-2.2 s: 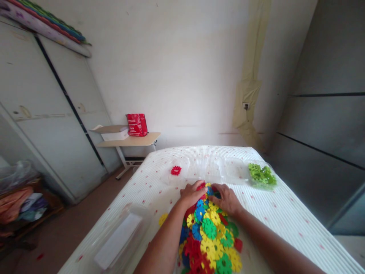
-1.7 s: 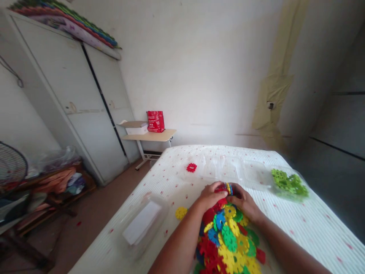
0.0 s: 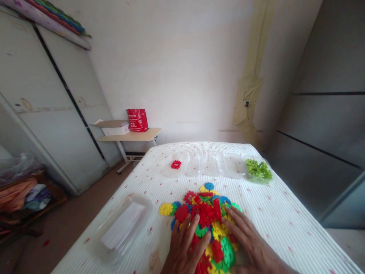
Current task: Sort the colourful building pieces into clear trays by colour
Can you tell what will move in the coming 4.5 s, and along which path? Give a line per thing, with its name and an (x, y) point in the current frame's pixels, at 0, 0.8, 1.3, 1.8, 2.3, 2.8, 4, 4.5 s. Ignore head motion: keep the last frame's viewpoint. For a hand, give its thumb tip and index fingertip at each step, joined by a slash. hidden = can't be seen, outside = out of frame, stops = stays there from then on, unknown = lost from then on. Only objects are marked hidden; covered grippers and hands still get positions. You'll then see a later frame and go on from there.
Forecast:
pile of colourful building pieces: (210, 230) (212, 225) (212, 225) (212, 225) (209, 225) (204, 219) (204, 231) (203, 233)
red toothed building piece: hidden (185, 206) (185, 206) (185, 205) (174, 204) (177, 202) (185, 200) (185, 200)
left hand: (207, 270)/(208, 236) (164, 217)/(166, 204) (176, 218)/(179, 207) (184, 214)/(183, 201) (173, 213)/(170, 199) (174, 211)/(172, 198) (185, 202)/(185, 207) (186, 202)/(186, 205)
right hand: (235, 268)/(223, 221) (255, 208)/(250, 203) (254, 208)/(249, 205) (253, 210)/(248, 207) outside (200, 251)/(194, 237) (194, 207)/(188, 195) (199, 200)/(193, 189)

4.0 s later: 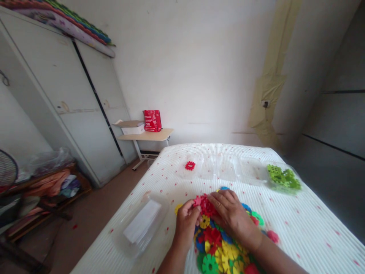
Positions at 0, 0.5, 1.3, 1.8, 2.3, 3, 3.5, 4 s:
pile of colourful building pieces: (225, 239) (229, 221) stops
red toothed building piece: (202, 203) (202, 203) (204, 203) (204, 203) (205, 204) (186, 162) (190, 169) hidden
left hand: (203, 205)/(202, 210) (203, 205)/(202, 208) (203, 206)/(204, 206) (203, 206)/(206, 203) (205, 207)/(207, 202) (184, 163)/(183, 158) (193, 165)/(190, 164) unknown
right hand: (212, 212)/(206, 199) (217, 205)/(212, 193) (215, 214)/(205, 198) (214, 210)/(209, 193) (215, 206)/(211, 198) (264, 209)/(259, 199) (264, 209)/(258, 201) (262, 209)/(256, 202)

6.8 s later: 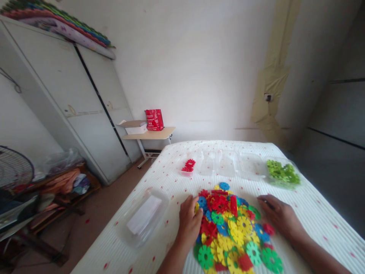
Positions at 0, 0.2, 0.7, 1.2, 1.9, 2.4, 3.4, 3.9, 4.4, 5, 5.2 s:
pile of colourful building pieces: (229, 228) (230, 229) (231, 232) (239, 236) (232, 234) (230, 233) (228, 229) stops
green flower-shaped disc: (271, 260) (271, 260) (271, 260) (271, 260) (271, 260) (271, 260) (280, 272) (276, 269) (275, 234) (274, 198) (255, 162)
left hand: (198, 209)/(198, 198) (200, 213)/(200, 196) (209, 207)/(207, 194) (229, 208)/(228, 193) (198, 195)/(201, 192) (195, 201)/(197, 198) stops
right hand: (260, 202)/(258, 202) (260, 202)/(258, 203) (260, 201)/(257, 203) (260, 201)/(257, 202) (263, 202)/(258, 202) (260, 220)/(256, 208) outside/(271, 261) outside/(268, 261) (264, 273)/(252, 257) (274, 203)/(266, 186) (257, 167)/(253, 158)

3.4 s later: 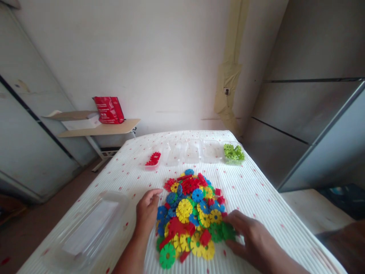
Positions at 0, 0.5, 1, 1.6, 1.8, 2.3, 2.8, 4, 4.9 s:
green flower-shaped disc: (228, 231) (226, 230) (225, 204) (225, 175) (214, 147) (206, 151) stops
left hand: (158, 195)/(161, 192) (158, 194)/(161, 191) (158, 194)/(161, 191) (158, 194)/(161, 191) (158, 194)/(161, 192) (157, 194)/(162, 192) (156, 195)/(161, 192) (159, 198)/(164, 183) (165, 192)/(168, 175)
right hand: (231, 238)/(221, 226) (231, 237)/(220, 226) (217, 237)/(208, 228) (225, 179)/(220, 166) (215, 151)/(212, 144) (204, 151)/(205, 148) (208, 149)/(206, 147) (215, 176)/(213, 178) (215, 176)/(213, 178)

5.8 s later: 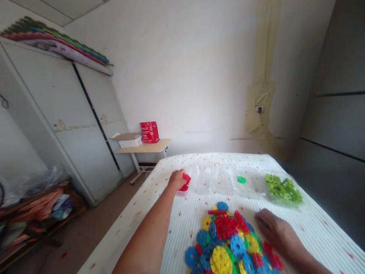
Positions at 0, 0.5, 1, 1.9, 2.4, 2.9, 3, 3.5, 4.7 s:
red toothed building piece: (189, 192) (186, 183) stops
small bunch of red building pieces: (226, 228) (226, 228) (226, 228) (226, 225) (227, 220) (230, 222) (228, 224) (221, 230) (221, 229)

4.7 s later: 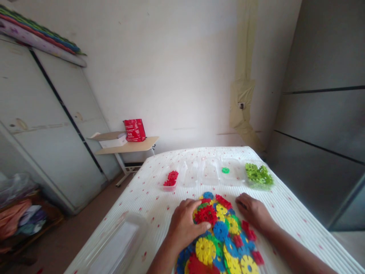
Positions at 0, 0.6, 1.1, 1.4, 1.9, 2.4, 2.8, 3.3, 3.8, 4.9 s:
small bunch of red building pieces: (206, 215) (204, 213) (204, 216) (205, 213) (208, 213) (209, 213) (171, 178) (171, 178) hidden (169, 179)
left hand: (207, 225)/(202, 203) (205, 222)/(198, 208) (206, 230)/(199, 208) (206, 223)/(200, 206) (211, 225)/(205, 203) (209, 224)/(206, 204) (172, 187)/(169, 176) (169, 180)/(166, 176) unknown

